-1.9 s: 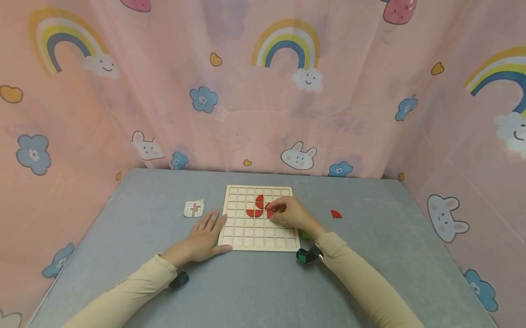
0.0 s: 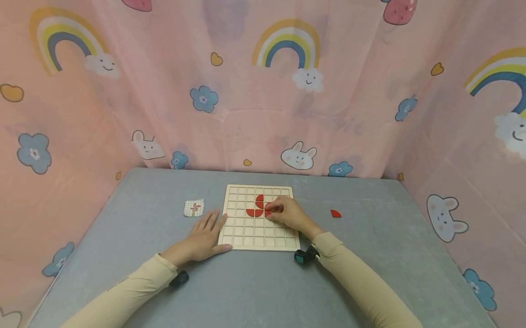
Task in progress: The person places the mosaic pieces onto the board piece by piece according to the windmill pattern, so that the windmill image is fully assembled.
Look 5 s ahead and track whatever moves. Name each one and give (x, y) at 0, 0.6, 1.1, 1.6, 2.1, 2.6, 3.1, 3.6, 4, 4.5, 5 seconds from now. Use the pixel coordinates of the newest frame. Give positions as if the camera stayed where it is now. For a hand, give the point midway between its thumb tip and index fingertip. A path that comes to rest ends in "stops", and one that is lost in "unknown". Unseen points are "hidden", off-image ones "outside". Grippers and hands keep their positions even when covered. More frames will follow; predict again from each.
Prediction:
right hand: (273, 213) (274, 213) (287, 206) (323, 205) (340, 211) stops

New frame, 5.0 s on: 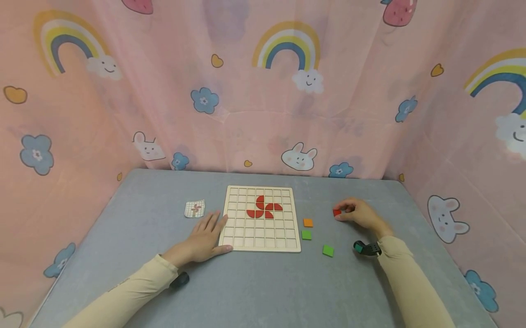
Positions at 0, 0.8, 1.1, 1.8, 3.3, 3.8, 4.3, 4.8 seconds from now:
red quarter-circle tile: (337, 212) (326, 211) (314, 212) (287, 217) (270, 220) stops
right hand: (341, 213) (330, 211) (318, 212) (291, 217) (273, 222) stops

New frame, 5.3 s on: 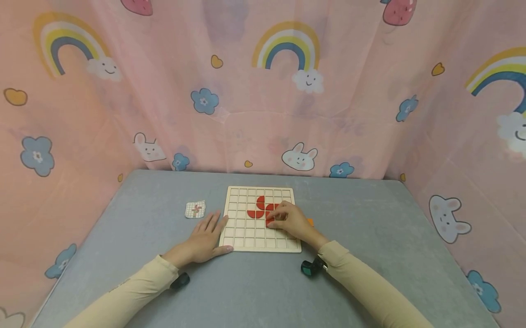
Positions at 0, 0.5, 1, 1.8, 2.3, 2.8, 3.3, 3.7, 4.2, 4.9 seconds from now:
green square tile: (307, 235) (307, 235) (307, 235) (307, 235) (308, 235) (307, 235) (305, 230) (293, 228) (284, 228) (278, 226)
right hand: (274, 221) (291, 209) (313, 222) (316, 233) (317, 234) (317, 234) (315, 229) (303, 227) (294, 227) (287, 225)

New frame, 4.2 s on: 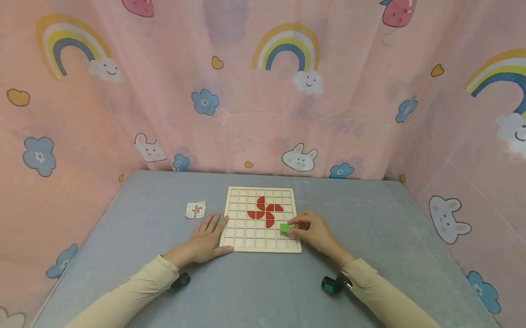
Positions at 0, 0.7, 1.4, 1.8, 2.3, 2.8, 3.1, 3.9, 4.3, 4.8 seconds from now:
green square tile: (284, 229) (278, 226) (267, 224) (264, 223) stops
right hand: (295, 227) (287, 226) (277, 224) (273, 223) stops

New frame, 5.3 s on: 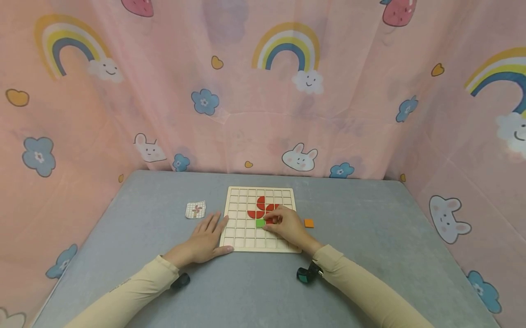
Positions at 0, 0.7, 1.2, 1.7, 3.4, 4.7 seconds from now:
right hand: (270, 223) (288, 214) (314, 214) (319, 218) stops

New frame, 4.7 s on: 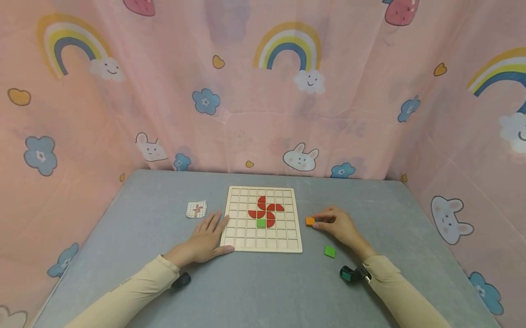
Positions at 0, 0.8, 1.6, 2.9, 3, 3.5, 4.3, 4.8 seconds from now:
orange square tile: (310, 220) (302, 220) (281, 226) (262, 231) stops
right hand: (320, 220) (312, 220) (291, 227) (272, 230) stops

